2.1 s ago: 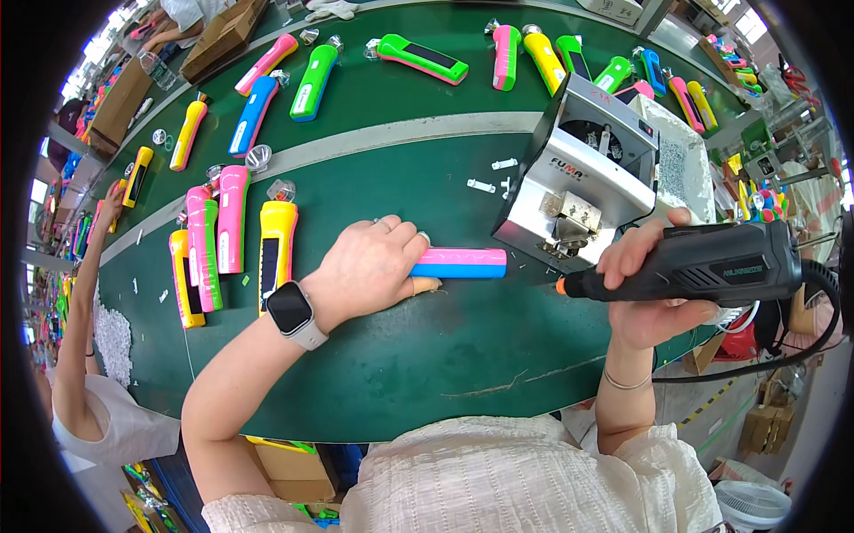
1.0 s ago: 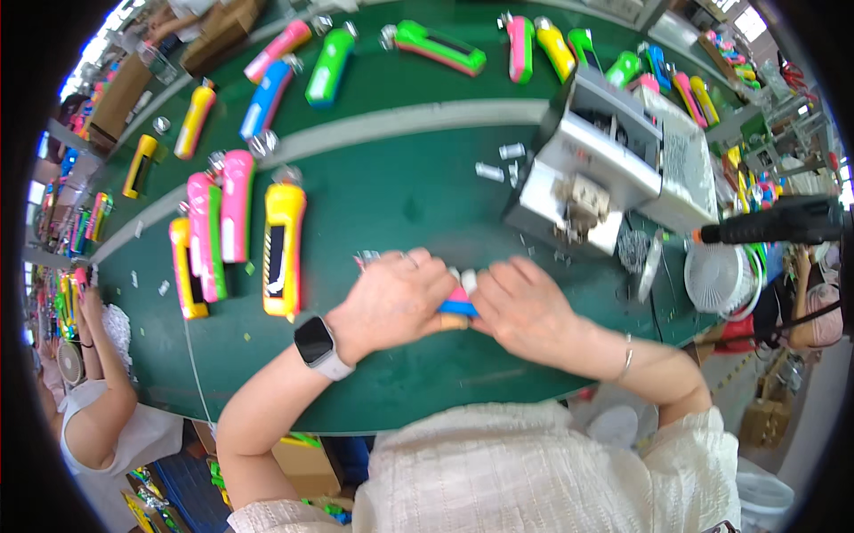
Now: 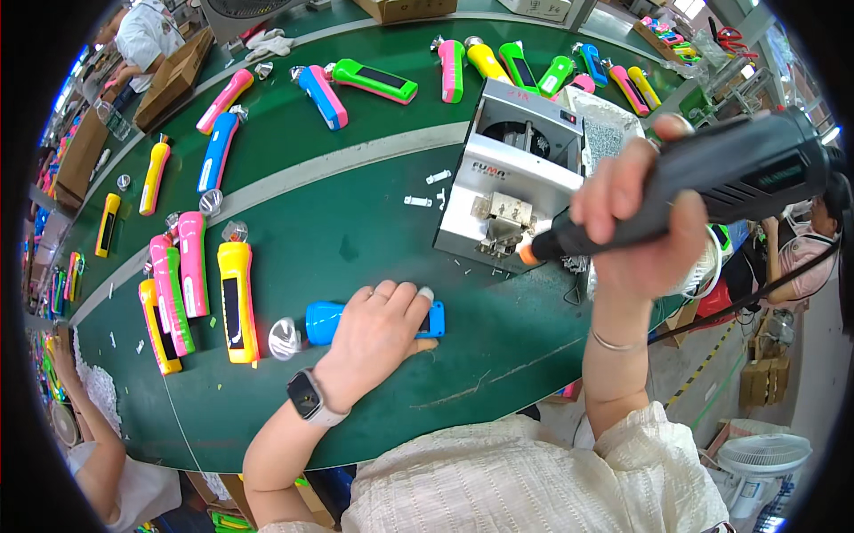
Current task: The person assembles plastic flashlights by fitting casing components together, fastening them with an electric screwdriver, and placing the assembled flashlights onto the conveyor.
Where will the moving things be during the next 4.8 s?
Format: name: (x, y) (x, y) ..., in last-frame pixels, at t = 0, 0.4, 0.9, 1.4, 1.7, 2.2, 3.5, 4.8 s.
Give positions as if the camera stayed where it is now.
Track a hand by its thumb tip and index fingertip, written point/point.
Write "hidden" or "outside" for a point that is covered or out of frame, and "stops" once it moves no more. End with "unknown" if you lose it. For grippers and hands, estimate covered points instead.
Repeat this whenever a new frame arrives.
black electric screwdriver: (687, 184) (620, 177) (568, 272) (580, 272) (636, 152) (578, 259) (640, 254) (711, 207)
green and blue flashlight: (374, 321) (360, 318) (357, 318) (363, 315) (367, 301) (364, 300) (374, 343) (384, 355)
left hand: (423, 342)/(421, 291) (422, 342)/(421, 297) (424, 343)/(417, 304) (424, 342)/(423, 296) (412, 320)/(404, 270) (406, 319)/(394, 278) (388, 367)/(372, 324) (407, 381)/(386, 344)
right hand: (703, 203)/(652, 109) (618, 179)/(558, 111) (502, 325)/(474, 217) (563, 333)/(530, 202) (627, 154)/(587, 101) (543, 295)/(506, 188) (682, 309)/(612, 179) (427, 361)/(433, 331)

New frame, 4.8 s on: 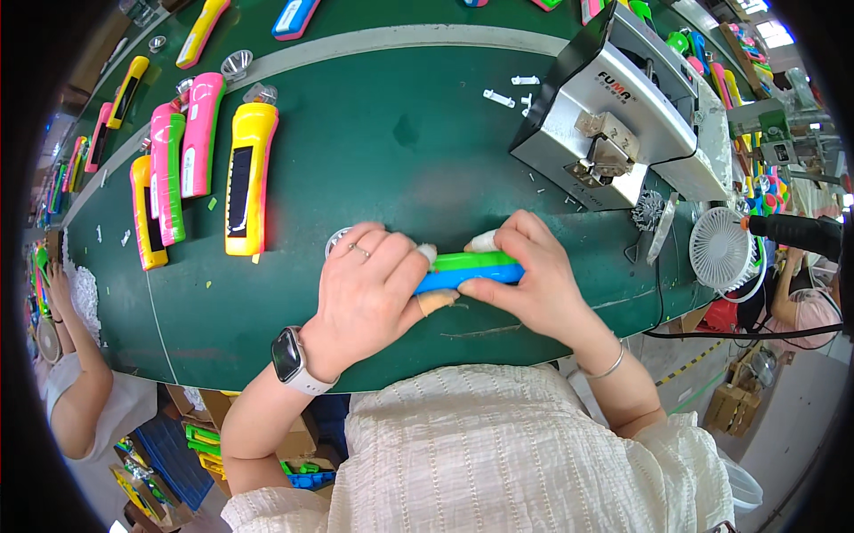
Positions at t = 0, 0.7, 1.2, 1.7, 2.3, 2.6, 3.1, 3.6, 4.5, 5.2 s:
black electric screwdriver: (801, 232) (801, 232) (786, 240) (794, 203) (715, 194) (687, 211) (766, 165) (720, 205) (765, 249) (721, 216)
green and blue flashlight: (438, 270) (447, 234) outside stops
pink and blue flashlight: (296, 15) (296, 15) outside (435, 203) (427, 217) (424, 216) (438, 196) (433, 197) (436, 202) (428, 200)
left hand: (441, 305)/(430, 256) (443, 261)/(442, 213) (326, 25)/(295, 5) (469, 247)/(475, 186) (472, 259)/(475, 208) (475, 260)/(476, 212) (461, 230)/(469, 172) (460, 228)/(456, 174) (516, 181)/(519, 160) (450, 217)/(447, 165)
right hand: (471, 286)/(485, 251) (486, 267)/(485, 237) (772, 255)/(788, 236) (797, 208)/(766, 114) (687, 221)/(634, 98) (609, 263)/(576, 124) (769, 159)/(750, 90) (717, 220)/(684, 113) (786, 299)/(791, 167) (709, 241)/(680, 116)

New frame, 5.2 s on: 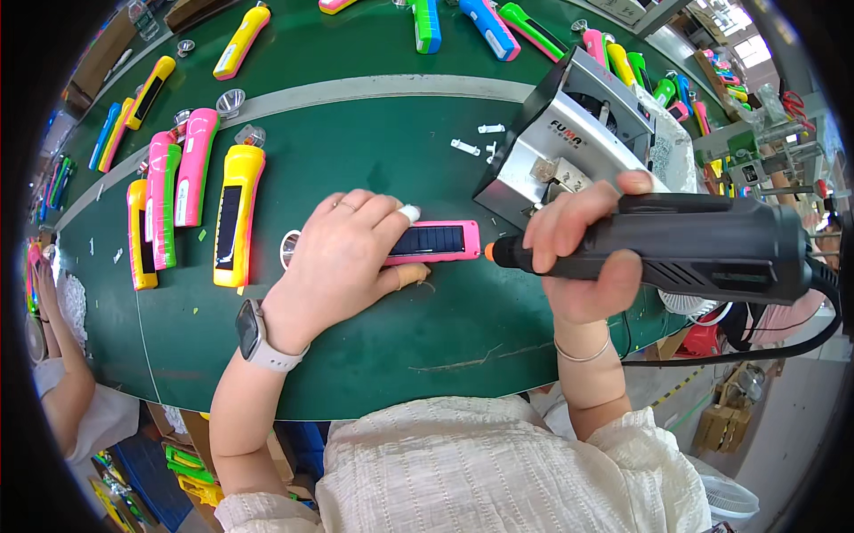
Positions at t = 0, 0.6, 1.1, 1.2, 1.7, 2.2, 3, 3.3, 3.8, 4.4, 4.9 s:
black electric screwdriver: (657, 247) (680, 274) (677, 261) (687, 259) (696, 250) (687, 268) (700, 188) (648, 232) (641, 240) (678, 257) (616, 236)
pink and blue flashlight: (395, 244) (399, 280) (393, 238) (396, 213) (411, 152) (437, 11) stops
pink and yellow flashlight: (336, 5) (336, 5) (336, 5) (336, 5) (336, 5) outside (390, 260) (390, 259) (396, 258) (394, 243) (390, 245)
left hand: (416, 259)/(414, 211) (403, 307)/(404, 248) (392, 266)/(387, 209) (393, 254)/(391, 193) (381, 164)/(401, 132) (361, 9)/outside (428, 294)/(437, 243) (430, 293)/(439, 245) (421, 290)/(435, 239) (415, 268)/(417, 216) (413, 268)/(417, 216)
right hand: (643, 270)/(621, 157) (699, 313)/(674, 191) (688, 285)/(661, 189) (692, 286)/(667, 191) (677, 288)/(658, 206) (679, 322)/(655, 220) (735, 221)/(659, 113) (659, 293)/(583, 146) (646, 331)/(586, 164) (717, 310)/(662, 152) (601, 307)/(529, 166)

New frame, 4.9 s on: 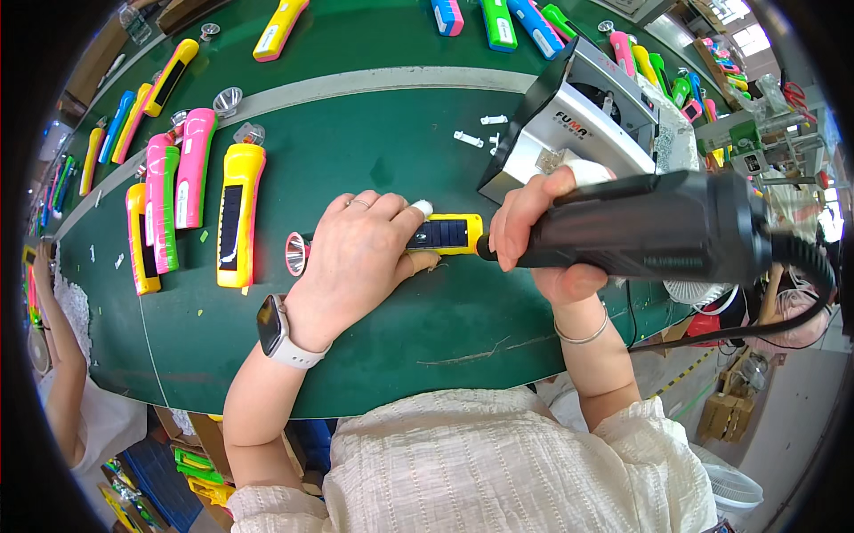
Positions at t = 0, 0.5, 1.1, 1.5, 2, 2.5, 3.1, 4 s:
black electric screwdriver: (630, 229) (682, 240) (755, 255) (755, 255) (755, 255) (755, 255) (757, 250) (715, 143)
pink and yellow flashlight: (399, 239) (409, 288) (421, 307) (418, 302) (421, 283) (414, 89) (433, 8) (433, 8)
pink and yellow flashlight: (280, 27) (280, 27) (280, 27) (280, 27) (280, 27) (280, 27) (364, 154) (408, 248)
left hand: (421, 261)/(424, 209) (408, 314)/(404, 267) (413, 338)/(405, 294) (413, 326)/(401, 292) (408, 299)/(412, 253) (375, 84)/(387, 53) (419, 179)/(416, 125) (450, 283)/(460, 235)
right hand: (613, 299)/(540, 159) (714, 300)/(666, 168) (510, 318)/(520, 292) (445, 318)/(448, 282) (442, 304)/(448, 271) (661, 329)/(705, 314) (771, 289)/(745, 157) (742, 145)/(685, 78)

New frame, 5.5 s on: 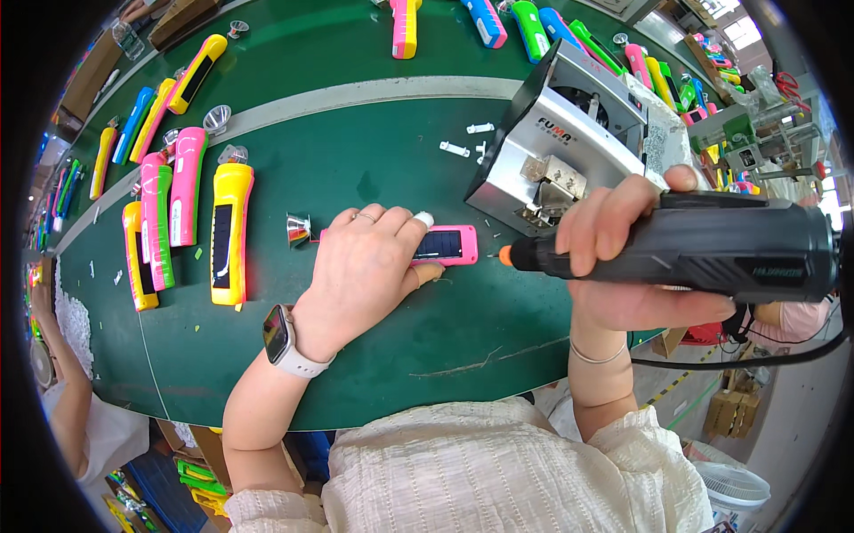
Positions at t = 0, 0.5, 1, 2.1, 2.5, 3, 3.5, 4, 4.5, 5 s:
black electric screwdriver: (681, 249) (619, 246) (674, 260) (670, 275) (728, 261) (701, 219) (642, 263) (724, 170) (658, 228) (696, 274)
pink and yellow flashlight: (399, 247) (396, 245) (399, 297) (428, 10) stops
pink and yellow flashlight: (231, 233) (231, 233) (231, 233) (231, 233) (270, 239) (409, 267) (407, 269) (411, 243) (406, 243) (413, 280)
left hand: (426, 272)/(426, 221) (426, 275)/(424, 223) (395, 328)/(387, 281) (238, 107)/(247, 71) (270, 268)/(293, 233) (447, 302)/(457, 249) (449, 304)/(452, 260) (428, 271)/(428, 214) (425, 269)/(421, 220) (408, 305)/(407, 248)
right hand: (738, 323)/(675, 148) (636, 329)/(507, 167) (730, 336)/(676, 184) (706, 333)/(651, 203) (742, 349)/(730, 166) (755, 286)/(672, 124) (676, 335)/(558, 191) (772, 243)/(692, 97) (702, 307)/(614, 154) (741, 327)/(689, 185)

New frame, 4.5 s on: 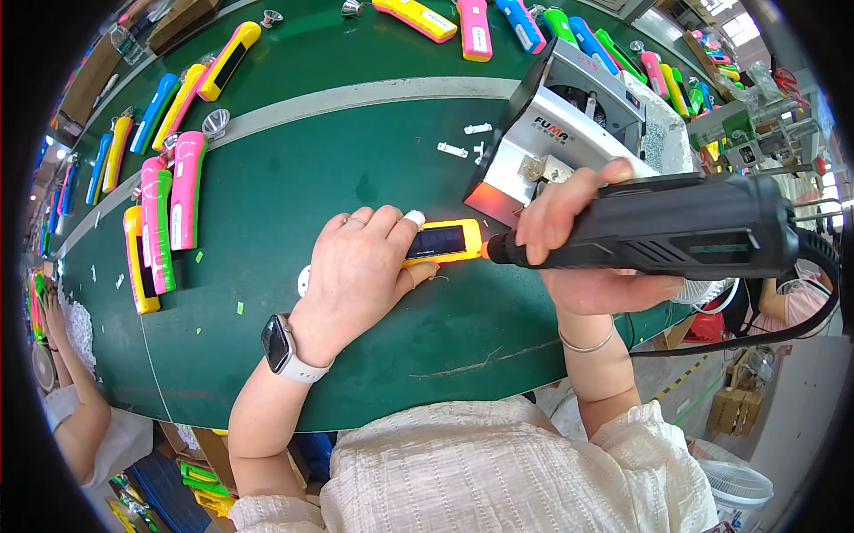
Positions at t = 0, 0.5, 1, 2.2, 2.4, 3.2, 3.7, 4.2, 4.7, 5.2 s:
black electric screwdriver: (651, 231) (692, 277) (700, 272) (749, 240) (749, 240) (753, 227) (679, 238) (614, 229) (701, 158) (665, 259)
pink and yellow flashlight: (400, 247) (410, 282) (407, 289) (410, 282) (408, 231) (313, 33) stops
pink and yellow flashlight: (228, 61) (228, 61) (228, 61) (228, 61) (228, 61) (361, 213) (391, 275) (390, 271) (397, 255) (397, 256)
left hand: (422, 272)/(416, 223) (405, 308)/(403, 252) (397, 320)/(383, 281) (394, 301)/(395, 256) (384, 227)/(393, 200) (406, 235)/(409, 183) (436, 304)/(435, 252) (433, 304)/(433, 254) (415, 280)/(412, 225) (416, 281)/(409, 230)
right hand: (699, 308)/(607, 154) (739, 327)/(685, 183) (740, 331)/(731, 242) (435, 302)/(437, 277) (453, 306)/(460, 276) (749, 249)/(705, 116) (695, 267)/(629, 130) (541, 304)/(502, 169) (759, 207)/(661, 82) (690, 361)/(633, 159)

